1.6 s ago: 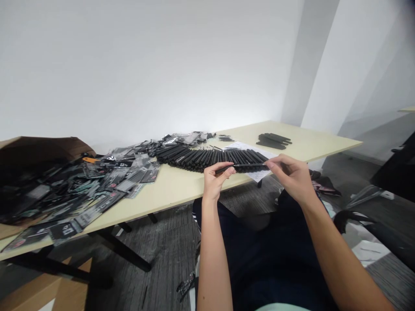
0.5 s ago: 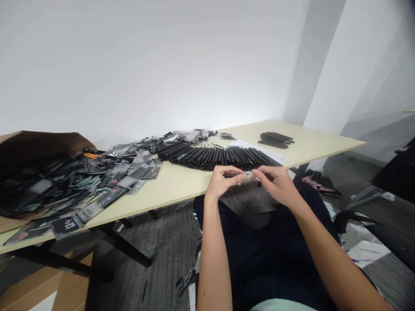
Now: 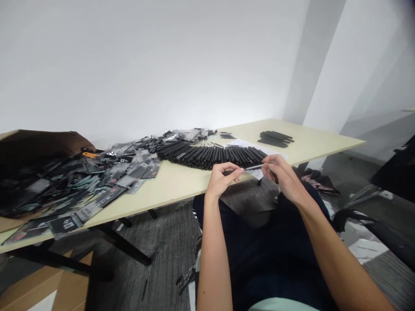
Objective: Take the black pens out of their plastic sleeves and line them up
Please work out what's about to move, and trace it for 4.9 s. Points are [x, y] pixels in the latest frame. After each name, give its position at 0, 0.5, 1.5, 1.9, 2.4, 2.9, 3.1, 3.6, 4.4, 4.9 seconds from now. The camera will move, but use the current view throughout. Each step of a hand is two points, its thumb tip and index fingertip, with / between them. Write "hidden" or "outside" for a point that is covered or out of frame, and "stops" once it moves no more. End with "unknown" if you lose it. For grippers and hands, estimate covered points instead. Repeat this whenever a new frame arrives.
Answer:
left hand: [245, 170]/[242, 173] [246, 170]/[244, 175] [246, 171]/[244, 176] [248, 173]/[246, 177] [253, 180]/[247, 177] [251, 174]/[245, 175] [250, 172]/[244, 174] [250, 174]/[243, 177] [246, 168]/[243, 174] [247, 172]/[243, 171]
right hand: [268, 163]/[263, 163] [262, 170]/[260, 166] [267, 174]/[264, 171] [263, 175]/[259, 174] [254, 179]/[252, 177] [255, 174]/[251, 168] [262, 169]/[259, 164] [262, 162]/[265, 176] [263, 165]/[258, 165] [266, 165]/[264, 172]

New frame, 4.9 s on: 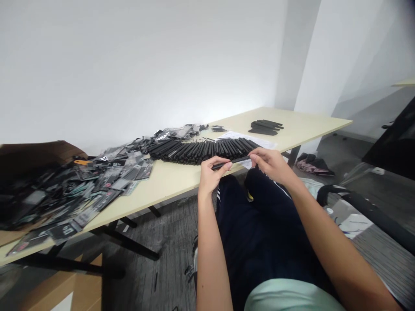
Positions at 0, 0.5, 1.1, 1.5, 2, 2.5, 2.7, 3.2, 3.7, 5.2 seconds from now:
black pen: [233, 162] [236, 163] [232, 160] [232, 160] [236, 163] [235, 163] [235, 164] [237, 159] [218, 154] [211, 151]
left hand: [233, 164]/[230, 163] [237, 166]/[234, 163] [233, 165]/[230, 162] [234, 163]/[230, 162] [238, 167]/[234, 163] [238, 166]/[234, 163] [239, 167]/[235, 164] [237, 163]/[233, 159] [221, 152]/[218, 151] [211, 152]/[209, 154]
right hand: [250, 155]/[250, 162] [252, 155]/[250, 157] [245, 148]/[255, 166] [247, 155]/[245, 152] [251, 153]/[256, 169] [252, 156]/[261, 169] [251, 156]/[263, 171] [257, 147]/[259, 165] [265, 141]/[261, 157] [260, 146]/[261, 156]

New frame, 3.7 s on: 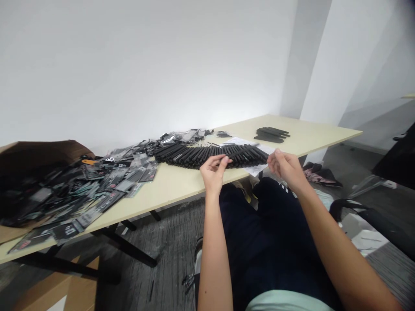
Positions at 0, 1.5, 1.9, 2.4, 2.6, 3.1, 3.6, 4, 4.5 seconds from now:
black pen: [226, 159] [218, 156] hidden hidden hidden hidden hidden hidden hidden
black pen: hidden hidden hidden hidden [265, 139] [263, 139] [297, 126] [225, 168] [228, 170]
left hand: [229, 157]/[225, 156] [217, 156]/[216, 159] [214, 157]/[216, 163] [215, 159]/[217, 164] [215, 159]/[217, 163] [218, 159]/[220, 165] [222, 156]/[222, 161] [214, 154]/[225, 160] [236, 169]/[226, 178]
right hand: [275, 148]/[269, 164] [268, 153]/[269, 163] [276, 145]/[276, 140] [271, 141]/[271, 140] [271, 143]/[272, 141] [270, 142]/[271, 144] [278, 136]/[266, 145] [224, 180]/[228, 190] [229, 173]/[229, 182]

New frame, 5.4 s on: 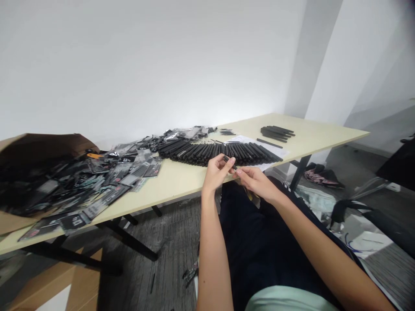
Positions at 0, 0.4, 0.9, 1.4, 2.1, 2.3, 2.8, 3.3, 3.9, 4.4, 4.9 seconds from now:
black pen: [230, 165] [234, 170] [238, 171] [241, 170] [242, 171] [242, 170] [242, 169] [243, 168] stops
left hand: [236, 159]/[231, 165] [244, 171]/[239, 170] [246, 176]/[241, 171] [244, 167]/[240, 176] [249, 173]/[244, 176] [247, 169]/[241, 176] [245, 168]/[241, 174] [246, 167]/[241, 174] [247, 169]/[242, 170] [244, 165]/[241, 174] [247, 169]/[242, 170]
right hand: [236, 170]/[234, 179] [239, 177]/[244, 185] [246, 170]/[249, 185] [245, 174]/[249, 175] [248, 174]/[253, 177] [251, 169]/[257, 178] [251, 173]/[253, 173] [252, 171]/[254, 170] [253, 165]/[254, 170] [254, 167]/[252, 165] [255, 166]/[253, 165]

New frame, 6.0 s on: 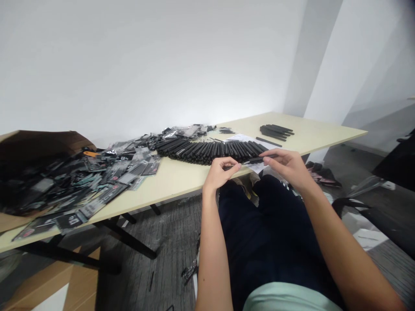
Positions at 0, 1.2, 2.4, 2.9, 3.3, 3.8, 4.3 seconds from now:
black pen: [242, 164] [241, 167] [227, 167] [226, 168] [220, 166] [223, 165] [224, 164]
left hand: [244, 165]/[240, 170] [247, 167]/[243, 172] [240, 163]/[237, 170] [236, 162]/[235, 170] [230, 160]/[229, 168] stops
right hand: [263, 160]/[261, 157] [261, 161]/[258, 167] [243, 132]/[242, 134] [239, 130]/[240, 130] [232, 132]/[232, 128] [233, 132]/[236, 130] [226, 133]/[225, 131]

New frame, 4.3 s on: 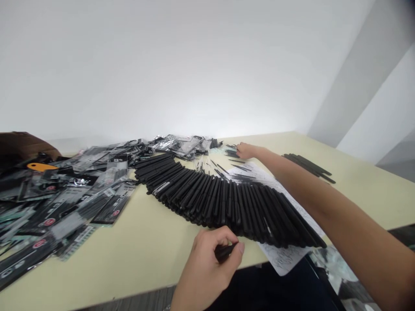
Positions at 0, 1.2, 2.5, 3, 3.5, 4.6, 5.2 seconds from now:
right hand: [235, 156]/[234, 152] [241, 159]/[243, 158] [238, 163]/[239, 162] [224, 164]/[223, 163] [222, 162]/[222, 161] [235, 156]/[237, 154] [238, 167]/[238, 165]

